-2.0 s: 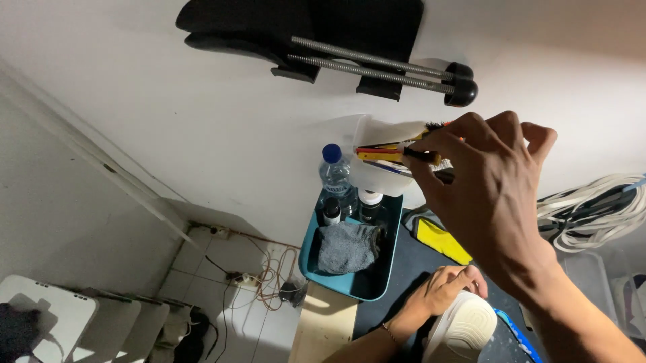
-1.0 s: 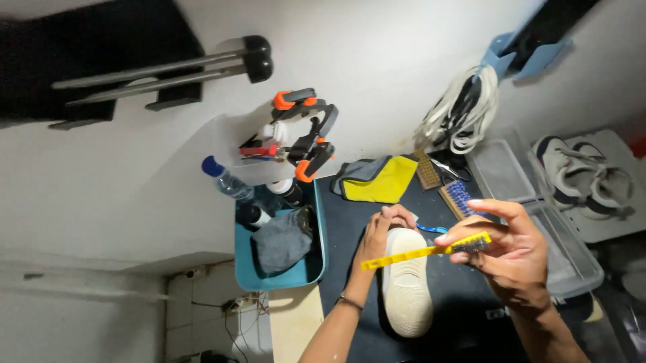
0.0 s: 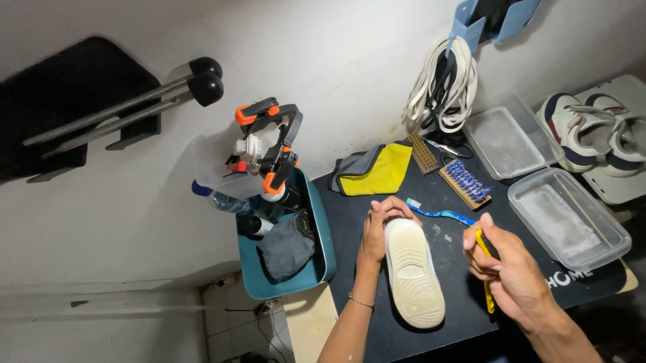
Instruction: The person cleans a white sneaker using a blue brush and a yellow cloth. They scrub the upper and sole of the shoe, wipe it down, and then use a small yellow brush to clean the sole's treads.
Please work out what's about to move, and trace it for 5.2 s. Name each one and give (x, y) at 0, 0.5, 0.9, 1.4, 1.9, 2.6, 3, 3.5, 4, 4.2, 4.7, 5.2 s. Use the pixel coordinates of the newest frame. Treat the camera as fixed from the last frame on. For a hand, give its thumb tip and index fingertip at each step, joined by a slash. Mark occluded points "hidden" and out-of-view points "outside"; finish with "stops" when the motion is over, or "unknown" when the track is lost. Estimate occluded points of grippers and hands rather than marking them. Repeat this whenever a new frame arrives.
small yellow wire brush: (486, 264) (460, 239) (509, 264) (565, 215) (555, 208) (546, 210) (543, 208) (435, 242) (427, 227) (432, 254) (434, 247) (425, 228)
white sneaker with black stripe and cream sole: (414, 272) (414, 265) (416, 264) (416, 260) (417, 259) (418, 257) (424, 254) (431, 259) (430, 260) (426, 256) (424, 258) (430, 259)
left hand: (376, 203)/(411, 217) (375, 200)/(411, 214) (375, 200)/(412, 213) (374, 200)/(412, 213) (374, 199)/(412, 212) (373, 200)/(413, 212) (393, 210)/(427, 224) (413, 206)/(428, 221) (412, 207)/(428, 221) (405, 203)/(425, 222) (404, 202)/(426, 222) (409, 204)/(432, 222)
right hand: (490, 215)/(465, 249) (461, 244)/(441, 250) (514, 231)/(465, 224) (560, 217)/(560, 203) (558, 217)/(548, 200) (559, 221)/(552, 204) (558, 228)/(546, 209) (452, 262)/(441, 233) (446, 252)/(434, 224) (451, 283)/(437, 252) (452, 269)/(440, 241) (445, 259)/(433, 229)

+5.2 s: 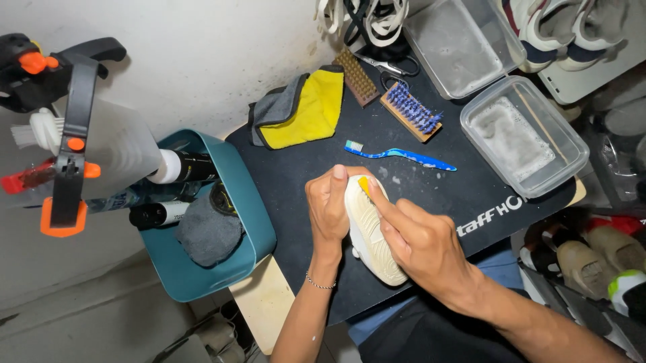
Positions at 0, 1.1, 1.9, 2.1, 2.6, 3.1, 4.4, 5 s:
small yellow wire brush: (366, 189) (370, 227) (412, 182) (408, 203) (388, 239) (385, 248) (390, 206) (385, 227)
white sneaker with black stripe and cream sole: (373, 232) (370, 233) (359, 243) (360, 242) (358, 244) (356, 248) (367, 245) (370, 247)
left hand: (340, 169)/(374, 181) (334, 168)/(375, 182) (335, 160)/(376, 189) (340, 159)/(379, 189) (359, 159)/(375, 200) (359, 163)/(365, 210) (360, 173)/(391, 199) (364, 172)/(396, 201)
right hand: (393, 220)/(375, 191) (395, 242)/(376, 218) (403, 179)/(394, 169) (394, 207)/(402, 206) (385, 243)/(404, 248) (385, 241)/(403, 247) (383, 220)/(416, 223) (381, 228)/(416, 231)

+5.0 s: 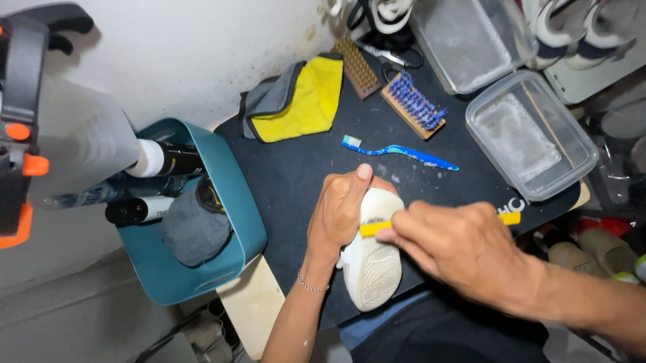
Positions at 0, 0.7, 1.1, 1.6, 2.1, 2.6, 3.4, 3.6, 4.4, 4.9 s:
small yellow wire brush: (389, 228) (406, 206) (399, 258) (466, 161) (542, 133) (533, 134) (409, 211) (400, 236) (390, 218) (381, 224)
left hand: (368, 168)/(399, 200) (366, 157)/(376, 211) (358, 172)/(389, 202) (359, 175)/(389, 208) (354, 174)/(389, 204) (354, 174)/(392, 204) (357, 165)/(389, 207) (359, 163)/(381, 211) (358, 175)/(392, 204) (360, 174)/(395, 202)
right hand: (383, 229)/(421, 234) (399, 220)/(414, 228) (397, 254)/(422, 253) (444, 170)/(462, 163) (544, 146)/(541, 121) (533, 154)/(529, 131) (425, 230)/(404, 222) (419, 244)/(398, 239) (404, 236)/(395, 226) (395, 241)/(390, 229)

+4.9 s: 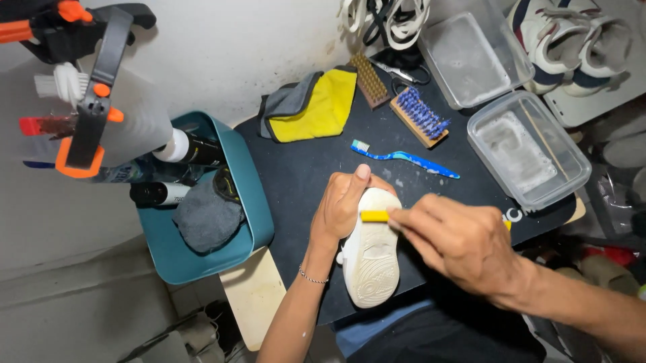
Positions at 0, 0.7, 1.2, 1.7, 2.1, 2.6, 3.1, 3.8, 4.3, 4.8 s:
small yellow wire brush: (384, 216) (386, 249) (386, 248) (388, 237) (400, 216) (419, 216) (406, 238) (416, 188) (439, 215) (404, 199)
white sneaker with black stripe and cream sole: (370, 248) (378, 250) (376, 252) (372, 251) (371, 255) (375, 251) (371, 248) (379, 250) (379, 249) (390, 241)
left hand: (367, 169)/(397, 201) (369, 168)/(404, 201) (367, 168)/(401, 199) (363, 173)/(399, 202) (360, 169)/(400, 201) (356, 164)/(388, 208) (359, 171)/(396, 203) (376, 173)/(397, 207) (361, 173)/(397, 196) (356, 173)/(387, 189)
right hand: (396, 232)/(391, 221) (403, 250)/(403, 239) (404, 245)/(402, 237) (401, 234)/(398, 223) (412, 213)/(403, 209) (413, 219)/(404, 218) (413, 245)/(411, 233) (424, 203)/(424, 200) (443, 215)/(439, 229) (416, 209)/(411, 191)

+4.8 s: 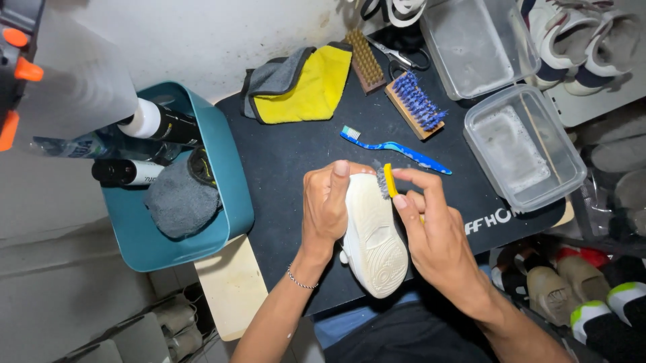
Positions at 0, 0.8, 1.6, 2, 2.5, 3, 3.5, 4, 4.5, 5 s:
small yellow wire brush: (394, 192) (385, 234) (418, 234) (435, 203) (435, 213) (437, 233) (422, 241) (400, 237) (385, 225) (388, 230)
white sneaker with black stripe and cream sole: (376, 236) (355, 246) (360, 247) (358, 254) (373, 244) (343, 253) (352, 279) (368, 276) (368, 280) (358, 280)
left hand: (344, 162)/(377, 180) (385, 156)/(364, 207) (395, 165)/(353, 185) (368, 173)/(394, 147) (387, 314)/(342, 263) (330, 314)/(286, 255) (377, 315)/(313, 289) (389, 307)/(335, 286) (395, 308)/(341, 286) (381, 306)/(322, 284)
right hand: (405, 203)/(401, 184) (396, 244)/(390, 231) (419, 243)/(418, 232) (434, 216)/(418, 184) (436, 226)/(414, 192) (440, 244)/(413, 219) (433, 261)/(416, 224) (424, 275)/(404, 238) (412, 258)/(394, 230) (411, 259)/(391, 230)

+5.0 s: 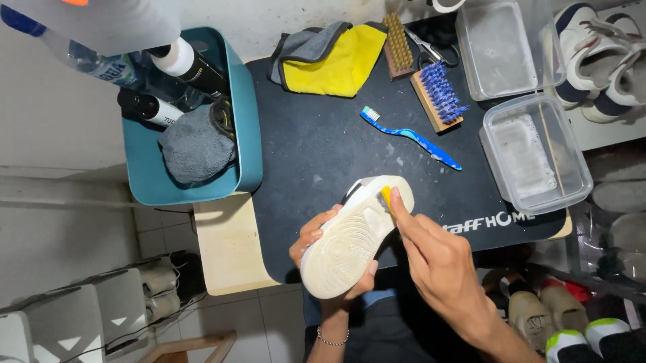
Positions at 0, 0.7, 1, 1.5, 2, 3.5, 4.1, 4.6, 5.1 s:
small yellow wire brush: (389, 199) (387, 193) (407, 224) (412, 205) (408, 181) (389, 215) (403, 229) (382, 227) (384, 240)
right hand: (405, 231)/(392, 198) (407, 229)/(392, 193) (419, 245)/(406, 210) (421, 227)/(414, 193) (417, 206)/(412, 171) (400, 234)/(388, 200) (401, 236)/(406, 210) (400, 239)/(390, 221) (396, 247)/(386, 228)

